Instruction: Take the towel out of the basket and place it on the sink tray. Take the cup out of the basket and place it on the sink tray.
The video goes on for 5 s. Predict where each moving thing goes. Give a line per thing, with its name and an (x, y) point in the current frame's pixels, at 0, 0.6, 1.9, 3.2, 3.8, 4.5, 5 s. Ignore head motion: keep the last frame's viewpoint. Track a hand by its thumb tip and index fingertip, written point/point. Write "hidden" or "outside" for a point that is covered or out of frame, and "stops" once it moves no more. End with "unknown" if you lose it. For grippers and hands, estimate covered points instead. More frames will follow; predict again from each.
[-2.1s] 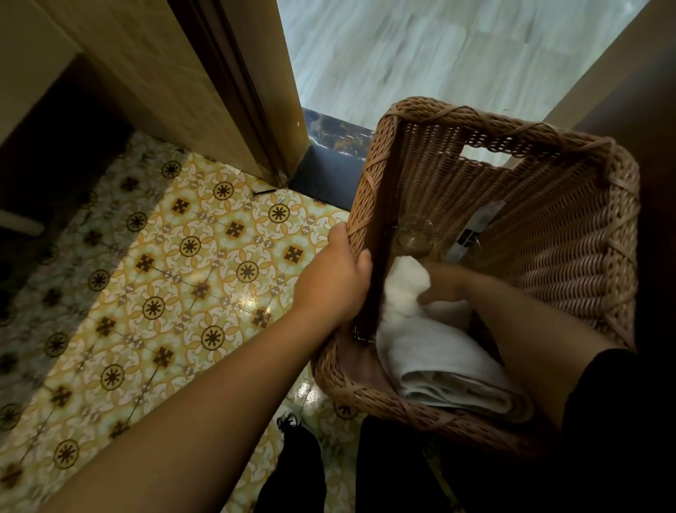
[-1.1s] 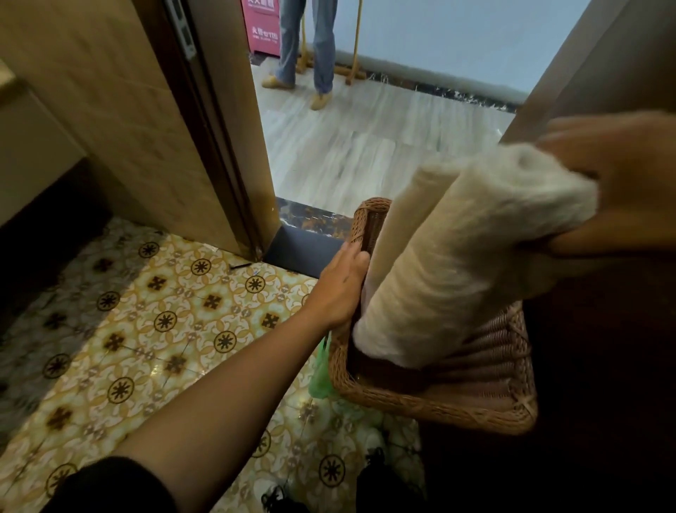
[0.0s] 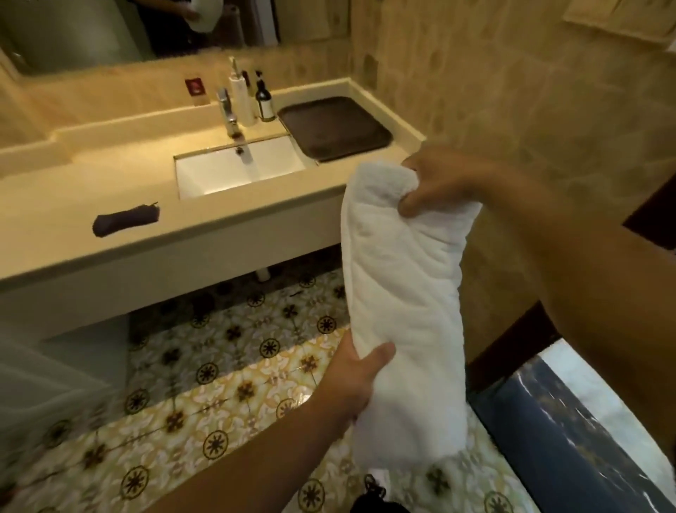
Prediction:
folded white towel: (407, 312) (368, 160) (356, 119) stops
left hand: (395, 346)/(382, 321) (362, 176)/(365, 164) (350, 121)/(350, 127) (315, 114)/(303, 104) (338, 137)/(337, 121) (596, 426)/(630, 400) outside
right hand: (395, 212)/(395, 198) (358, 111)/(358, 102) (338, 101)/(333, 95) (331, 103)/(331, 96) (356, 134)/(371, 119) (633, 479)/outside outside

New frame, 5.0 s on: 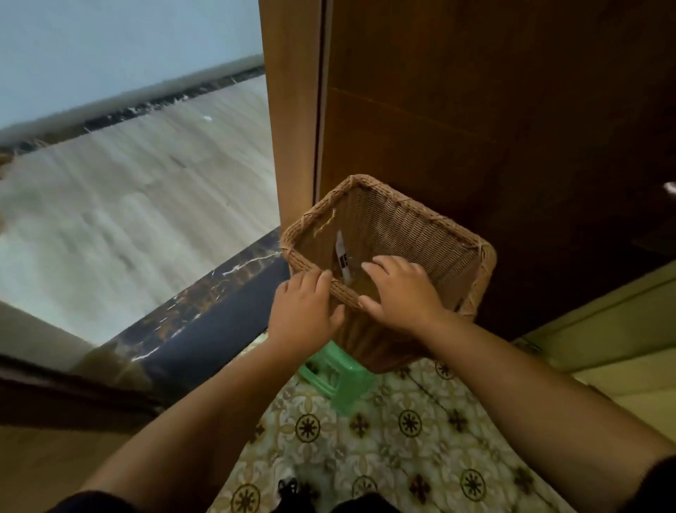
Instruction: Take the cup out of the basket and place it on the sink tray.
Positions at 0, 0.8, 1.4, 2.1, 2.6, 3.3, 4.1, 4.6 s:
clear plastic cup: hidden (348, 264) (327, 288) (345, 274) (351, 265) outside hidden hidden
clear plastic cup: hidden (365, 252) (347, 271) (363, 257) (383, 216) outside hidden hidden
white toothbrush packet with black label: (343, 259) (343, 259) (342, 262) (352, 246) (362, 201) outside hidden hidden
left hand: (343, 304)/(326, 273) (358, 261)/(329, 261) (343, 286)/(312, 302) (362, 264)/(327, 276) (380, 256)/(326, 265) outside unknown
right hand: (361, 295)/(365, 261) (372, 264)/(362, 245) (349, 288)/(351, 256) (365, 271)/(361, 241) (393, 238)/(374, 189) outside/(121, 511) unknown

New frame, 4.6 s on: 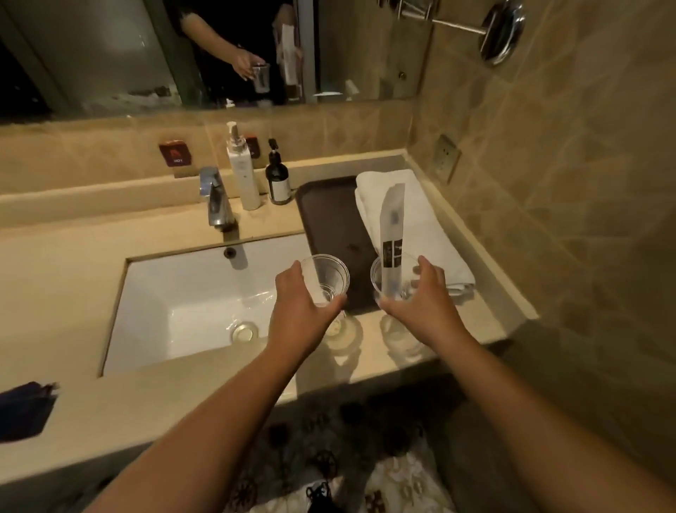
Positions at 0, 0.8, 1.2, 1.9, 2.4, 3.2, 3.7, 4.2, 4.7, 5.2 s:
clear plastic cup: (324, 280) (318, 207) (318, 208) (318, 208) (322, 197) (318, 202) stops
clear plastic cup: (396, 277) (350, 200) stops
white toothbrush packet with black label: (392, 245) (346, 178) (346, 179) (345, 176) (360, 135) (346, 260) stops
left hand: (345, 294)/(300, 259) (333, 203)/(307, 188) (332, 204)/(307, 186) (331, 203)/(307, 187) (327, 185)/(313, 175) (344, 266)/(340, 260) (345, 282)/(344, 274) (344, 284)/(341, 271) (289, 260)/(273, 240) (211, 313)/(192, 295)
right hand: (376, 298)/(418, 254) (339, 207)/(360, 182) (337, 207)/(361, 184) (337, 166)/(341, 168) (357, 122)/(356, 124) (345, 248)/(346, 240) (346, 248)/(349, 241) (346, 245)/(347, 239) (314, 251)/(313, 232) (239, 303)/(241, 272)

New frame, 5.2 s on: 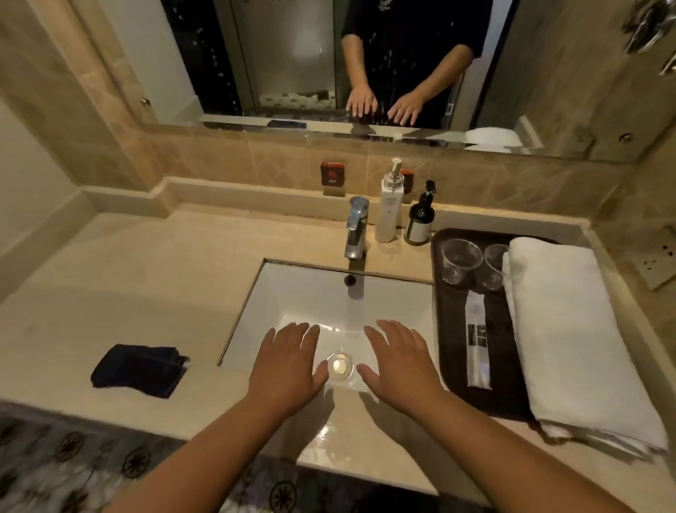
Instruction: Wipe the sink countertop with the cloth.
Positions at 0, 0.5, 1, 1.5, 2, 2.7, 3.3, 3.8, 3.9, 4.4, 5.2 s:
dark cleaning cloth: (139, 369) (139, 369) (139, 369) (131, 371) (146, 337) (154, 237) (28, 466) (159, 282) (195, 239) (196, 259) (38, 449)
left hand: (326, 361)/(313, 331) (249, 354)/(235, 325) (79, 357)/(62, 331) (11, 346)/outside (15, 339)/outside stops
right hand: (355, 361)/(364, 324) (283, 358)/(289, 319) (131, 374)/(142, 336) (102, 391)/(108, 362) (134, 316)/(124, 316) (150, 239)/(146, 232) (23, 461)/(18, 454) (148, 264)/(139, 263) (185, 226)/(179, 226) (195, 264)/(190, 253) (37, 430)/(22, 419)

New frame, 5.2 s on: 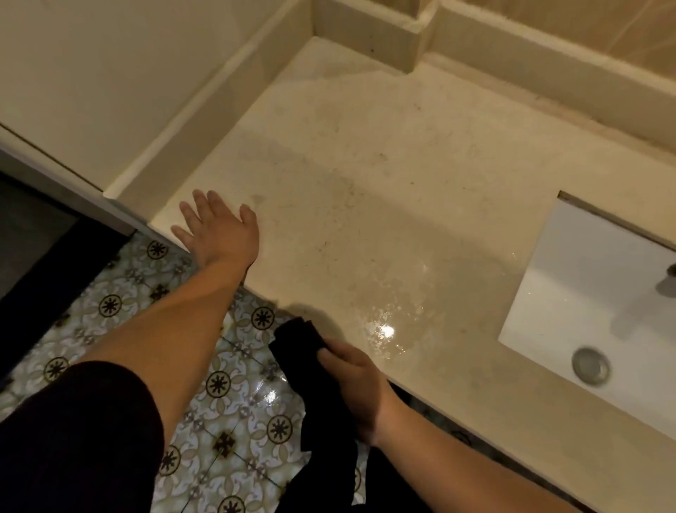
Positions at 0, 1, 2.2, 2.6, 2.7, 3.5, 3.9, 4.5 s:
dark cleaning cloth: (315, 381) (516, 151) (432, 308) (548, 140) (522, 138) (420, 316) (365, 383) (458, 152)
left hand: (241, 209)/(207, 196) (269, 206)/(241, 193) (266, 212)/(241, 193) (340, 216)/(320, 191) (341, 216)/(321, 191) (340, 211)/(321, 184) (338, 212)/(320, 184) (299, 225)/(285, 200)
right hand: (312, 357)/(297, 340) (518, 161)/(513, 144) (441, 278)/(423, 260) (562, 119)/(550, 105) (525, 125)/(522, 109) (412, 346)/(396, 306) (366, 403)/(356, 364) (459, 153)/(455, 133)

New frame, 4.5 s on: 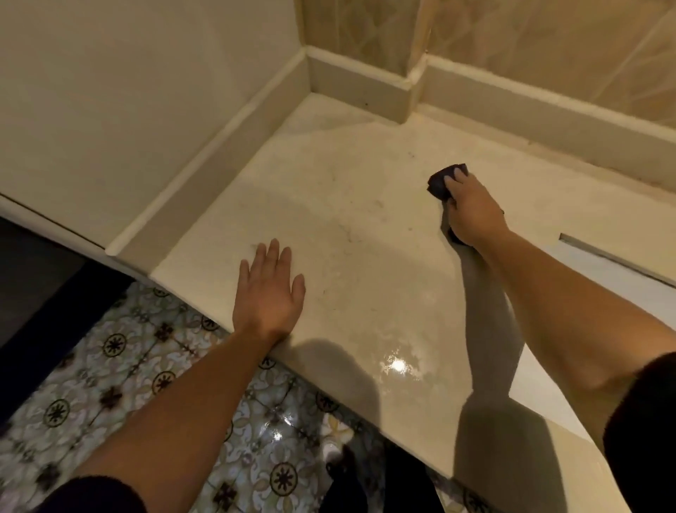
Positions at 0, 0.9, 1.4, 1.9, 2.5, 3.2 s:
dark cleaning cloth: (453, 197) (405, 435) (455, 399) (454, 362) (423, 325) (423, 326)
left hand: (296, 274)/(283, 248) (322, 296)/(315, 272) (405, 347)/(414, 333) (437, 338)/(435, 328) (368, 342)/(384, 326) (411, 307)/(413, 269)
right hand: (453, 198)/(449, 179) (392, 406)/(363, 383) (456, 396)/(446, 367) (475, 371)/(465, 347) (435, 361)/(439, 353) (437, 326)/(452, 290)

